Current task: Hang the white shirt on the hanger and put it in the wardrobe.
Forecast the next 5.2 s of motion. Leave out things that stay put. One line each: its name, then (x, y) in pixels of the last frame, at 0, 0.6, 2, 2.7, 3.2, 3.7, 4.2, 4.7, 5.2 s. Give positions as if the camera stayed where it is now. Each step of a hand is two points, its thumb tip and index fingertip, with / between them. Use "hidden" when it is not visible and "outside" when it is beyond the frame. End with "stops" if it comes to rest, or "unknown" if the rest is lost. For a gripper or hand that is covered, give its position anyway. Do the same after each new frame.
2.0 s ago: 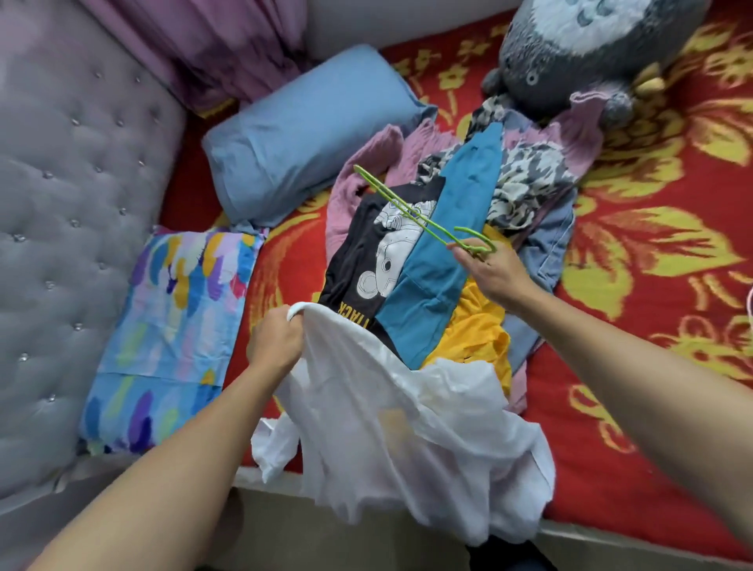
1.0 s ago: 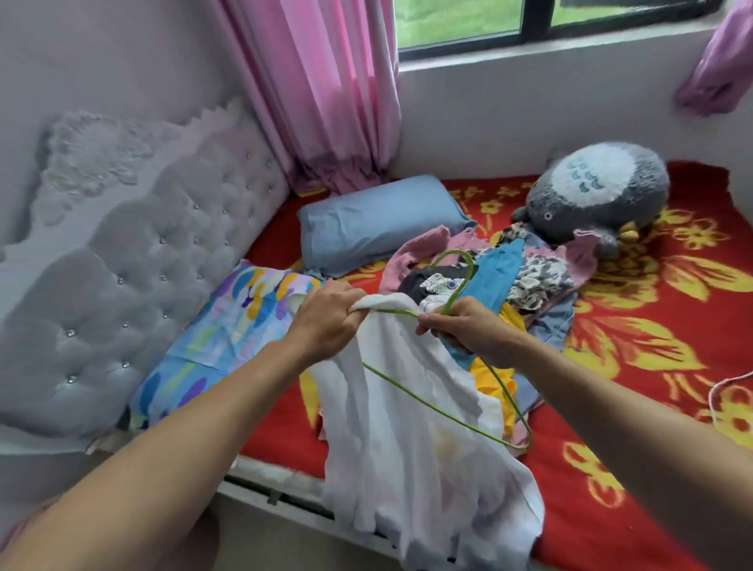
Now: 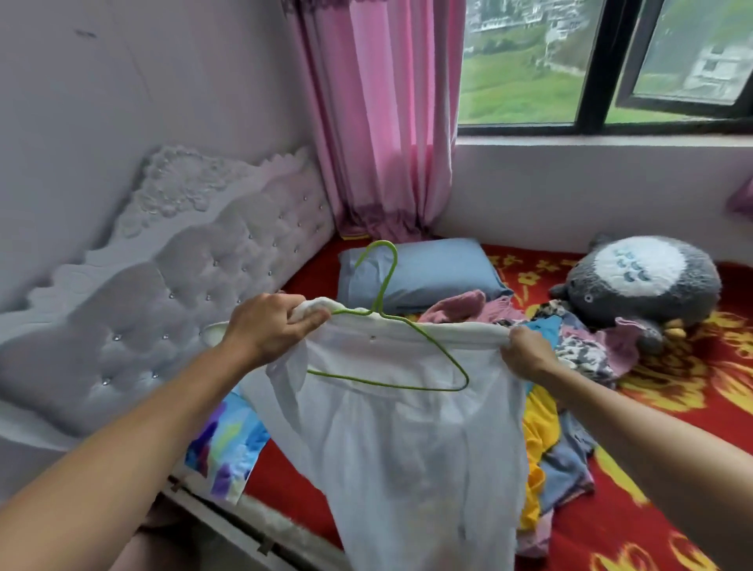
white shirt: (418, 436) (331, 450) hidden hidden hidden hidden hidden hidden hidden
green wire hanger: (379, 313) (336, 286) hidden hidden hidden hidden hidden hidden hidden
left hand: (326, 314)/(294, 322) (278, 307)/(247, 335) unknown
right hand: (508, 349)/(507, 350) (432, 291)/(442, 283) unknown

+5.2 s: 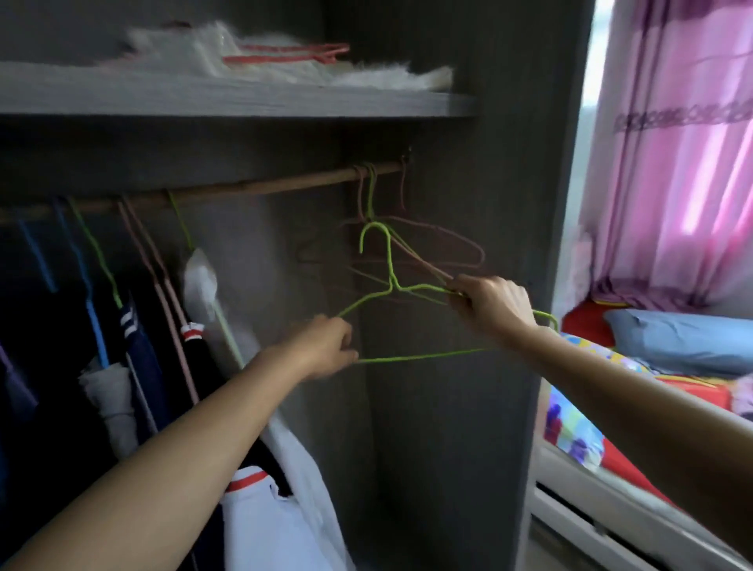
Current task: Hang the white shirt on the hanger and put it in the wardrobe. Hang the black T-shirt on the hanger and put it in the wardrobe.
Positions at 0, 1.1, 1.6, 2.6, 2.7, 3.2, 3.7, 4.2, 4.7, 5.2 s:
green wire hanger: (395, 290) outside outside outside outside stops
left hand: (361, 355)/(348, 349) outside outside outside outside outside (740, 424)/(737, 420) outside outside outside
right hand: (450, 294)/(444, 284) outside outside outside outside outside outside outside outside outside

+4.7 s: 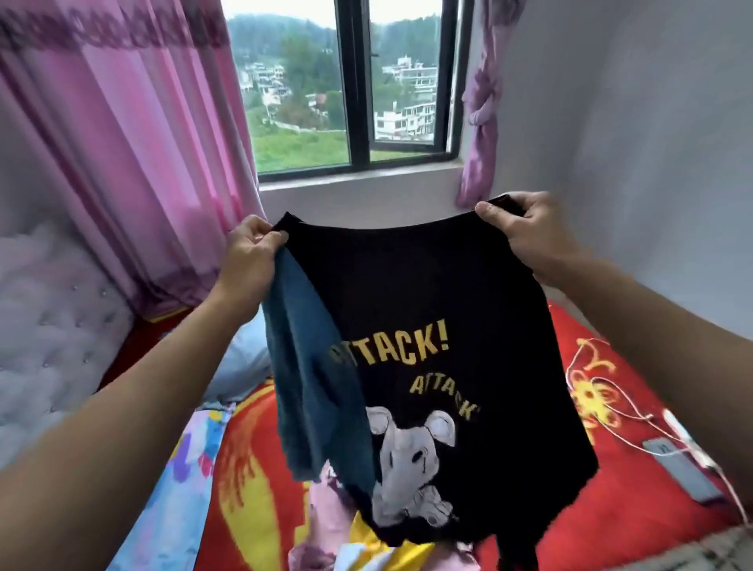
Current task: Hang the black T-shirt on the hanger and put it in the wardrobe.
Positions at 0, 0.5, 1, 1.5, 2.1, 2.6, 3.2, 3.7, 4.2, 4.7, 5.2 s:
green wire hanger: (462, 420) (462, 420) (462, 420) (456, 416) (432, 389) (403, 419) (372, 440) (373, 445) (369, 440) (399, 423) (404, 425)
black T-shirt with teal sleeve: (418, 377) (438, 454) (440, 514) (434, 517) (432, 509) (428, 516) (427, 512) (427, 521) (426, 508) (422, 516) (419, 505)
left hand: (284, 232)/(280, 239) (340, 344)/(336, 345) (362, 451)/(361, 449) (367, 470)/(368, 468) (350, 436)/(351, 436) (356, 439)/(357, 446) (372, 435)/(373, 433) (376, 439)/(377, 448) (371, 436)/(371, 438) (349, 446)/(354, 447) (352, 441)/(352, 448)
right hand: (476, 207)/(480, 224) (486, 324)/(489, 332) (462, 455)/(470, 458) (450, 423)/(458, 410) (420, 394)/(429, 400) (390, 425)/(395, 430) (417, 433)/(419, 443) (421, 452)/(423, 440) (444, 423)/(439, 421) (427, 426)/(437, 429) (414, 430)/(411, 429)

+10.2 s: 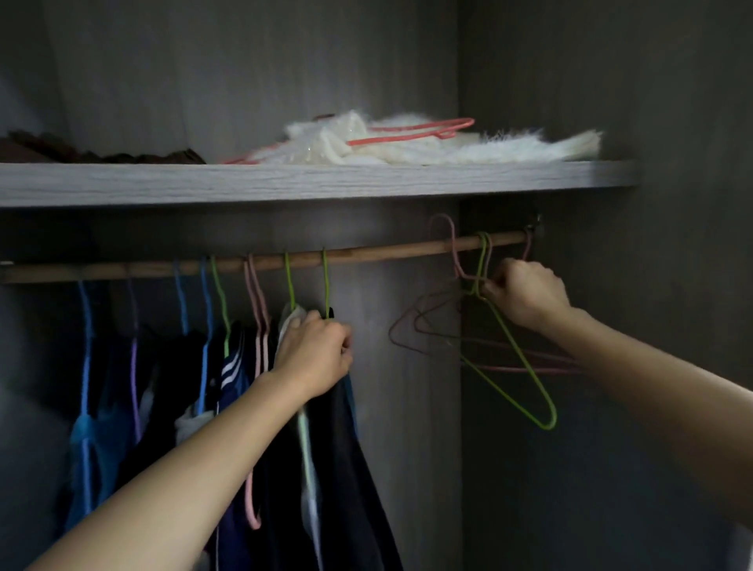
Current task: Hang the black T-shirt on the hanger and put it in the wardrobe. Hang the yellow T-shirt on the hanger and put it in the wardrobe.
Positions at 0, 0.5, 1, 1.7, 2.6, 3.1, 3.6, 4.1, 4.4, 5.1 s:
pink wire hanger: (461, 280) (509, 398) outside hidden hidden hidden hidden hidden hidden hidden
left hand: (354, 343)/(348, 338) (400, 373)/(395, 366) outside outside outside outside outside outside outside unknown
right hand: (481, 282)/(497, 282) (549, 414)/(551, 419) outside unknown

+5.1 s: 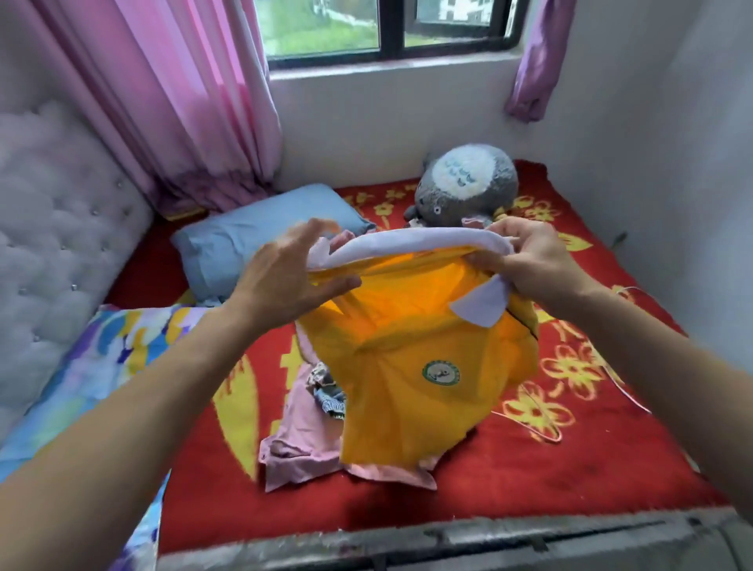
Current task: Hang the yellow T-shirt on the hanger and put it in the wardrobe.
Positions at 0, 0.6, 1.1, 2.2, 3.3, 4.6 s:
pink wire hanger: (524, 426) (524, 426) (493, 430) (459, 367) (406, 383) (297, 400)
yellow T-shirt with white collar: (418, 347) (386, 439) (387, 450) (393, 434) (384, 436) (377, 442)
left hand: (359, 277)/(338, 231) (333, 366)/(350, 346) (355, 373)/(352, 377) (351, 338)/(353, 349) (351, 348)/(346, 362) (307, 351)/(303, 372)
right hand: (466, 256)/(475, 248) (425, 362)/(432, 369) (466, 392)/(476, 385) (445, 309)/(453, 329) (395, 347)/(390, 343) (389, 390)/(388, 386)

